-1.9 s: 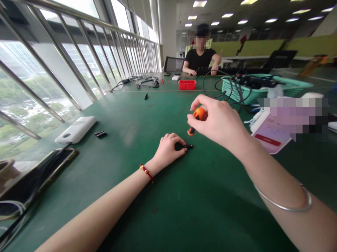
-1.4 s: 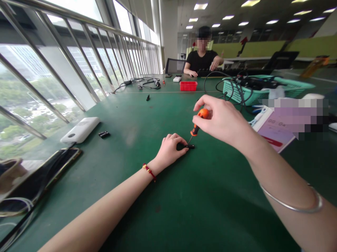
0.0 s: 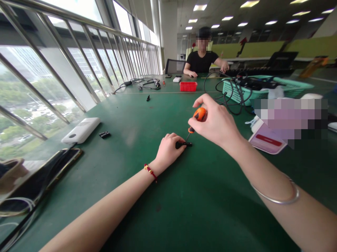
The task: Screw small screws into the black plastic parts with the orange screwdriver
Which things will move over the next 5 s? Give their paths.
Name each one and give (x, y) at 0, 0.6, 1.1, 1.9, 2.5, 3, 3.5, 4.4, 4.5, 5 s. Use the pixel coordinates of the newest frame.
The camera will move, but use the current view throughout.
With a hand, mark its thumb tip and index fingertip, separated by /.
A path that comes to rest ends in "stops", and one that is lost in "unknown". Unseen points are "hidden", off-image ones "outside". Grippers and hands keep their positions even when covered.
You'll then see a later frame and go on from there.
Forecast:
right hand: (191, 118)/(194, 111) (186, 119)/(193, 119) (185, 116)/(194, 120) (185, 119)/(192, 116) (183, 118)/(192, 120) (185, 117)/(193, 119) (184, 118)/(192, 119) (183, 120)/(192, 119) (184, 120)/(192, 122) (184, 119)/(192, 122)

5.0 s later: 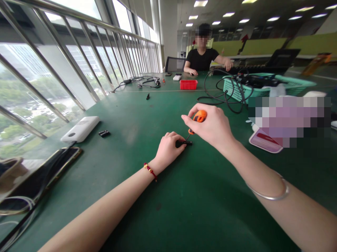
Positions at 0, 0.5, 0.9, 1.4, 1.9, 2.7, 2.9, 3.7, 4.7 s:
right hand: (184, 117)/(192, 120) (182, 116)/(192, 114) (181, 118)/(191, 112) (183, 118)/(191, 110) (184, 118)/(191, 110) (185, 119)/(188, 111) (183, 119)/(189, 110) (188, 117)/(191, 115) (187, 116)/(192, 113)

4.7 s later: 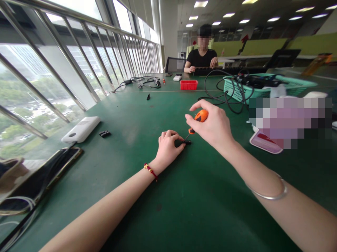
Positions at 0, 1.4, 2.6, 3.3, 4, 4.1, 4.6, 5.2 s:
orange and black screwdriver: (194, 125) (187, 120) (194, 119) (193, 120) (193, 121) (194, 121) (196, 124) (205, 133)
right hand: (188, 117)/(192, 113) (183, 113)/(190, 115) (192, 109)/(191, 107) (189, 107)/(193, 113) (188, 114)/(189, 109) (187, 111)/(192, 112) (190, 116)/(193, 121) (204, 136)/(201, 133)

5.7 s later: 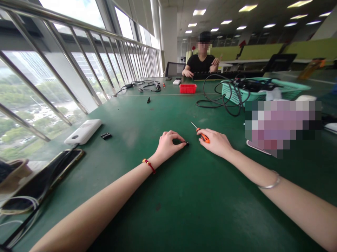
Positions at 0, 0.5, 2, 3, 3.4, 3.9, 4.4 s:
small black plastic part: (183, 143) (183, 143) (185, 145) (141, 145) (123, 150) stops
left hand: (185, 144)/(184, 143) (185, 143)/(185, 143) (183, 147)/(184, 145) (146, 145)/(141, 146) (126, 149)/(122, 150) (124, 151)/(123, 151) (127, 151)/(125, 151)

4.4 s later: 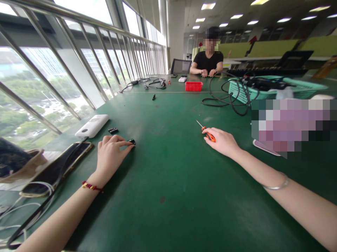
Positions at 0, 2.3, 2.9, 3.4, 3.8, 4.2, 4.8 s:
orange and black screwdriver: (207, 133) (207, 133) (207, 133) (210, 132) (217, 117) (207, 122) (207, 123)
small black plastic part: (130, 143) hidden (138, 141) (193, 145) stops
right hand: (207, 138)/(204, 135) (206, 138)/(204, 135) (206, 138)/(203, 135) (207, 137)/(204, 132) (215, 104)/(220, 112) (203, 111)/(210, 117) (201, 113)/(210, 119)

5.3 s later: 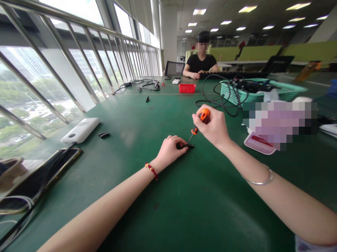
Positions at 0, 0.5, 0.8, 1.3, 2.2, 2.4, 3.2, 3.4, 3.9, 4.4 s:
orange and black screwdriver: (198, 126) (196, 127) (196, 128) (184, 123) (184, 124) (185, 125) (187, 122) (187, 124) (186, 122) (188, 126)
right hand: (193, 116)/(201, 122) (192, 118)/(195, 118) (187, 120)/(195, 122) (180, 124)/(182, 121) (177, 116)/(184, 117) (180, 123)/(183, 118) (183, 118)/(184, 116) (176, 115)/(187, 122) (178, 113)/(188, 120) (178, 110)/(187, 120)

